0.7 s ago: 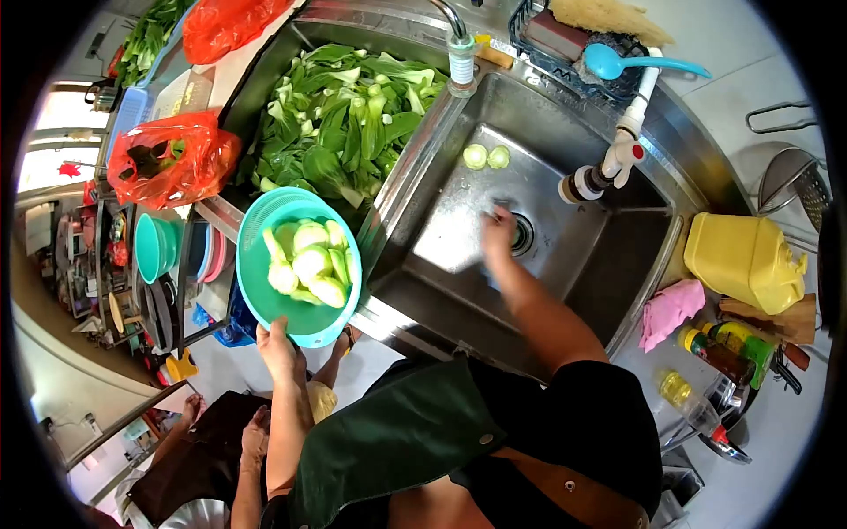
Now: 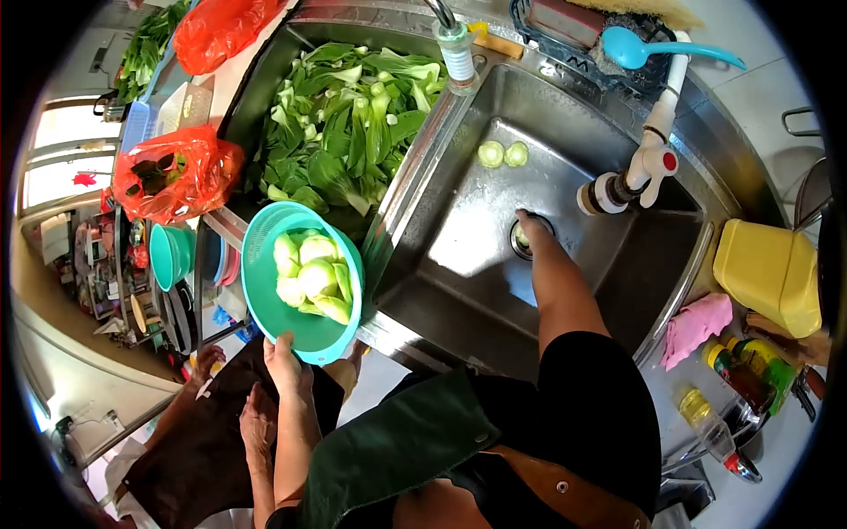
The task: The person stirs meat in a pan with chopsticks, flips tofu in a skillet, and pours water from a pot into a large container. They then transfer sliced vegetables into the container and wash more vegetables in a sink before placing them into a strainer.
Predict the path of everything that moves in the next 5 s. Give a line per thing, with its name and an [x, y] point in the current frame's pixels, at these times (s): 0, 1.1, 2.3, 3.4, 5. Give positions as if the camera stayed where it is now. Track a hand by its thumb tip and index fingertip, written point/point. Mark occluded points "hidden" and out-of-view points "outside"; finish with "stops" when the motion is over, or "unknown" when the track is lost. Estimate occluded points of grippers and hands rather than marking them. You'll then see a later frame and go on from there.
teal plastic colander with sliced vegetables: [302, 282] [304, 283] [346, 291] [348, 296] outside
round metal sink strainer: [525, 237] [525, 237] [523, 220] [465, 251] outside
pair of small round vegetable slices: [503, 155] [503, 155] [503, 155] [472, 185] hidden
left hand: [289, 334]/[284, 322] [291, 338]/[286, 328] [314, 338]/[312, 329] [319, 341]/[316, 326] outside
right hand: [512, 212]/[528, 229] [444, 258]/[445, 238] [532, 239]/[527, 235] [464, 188]/[470, 180] outside

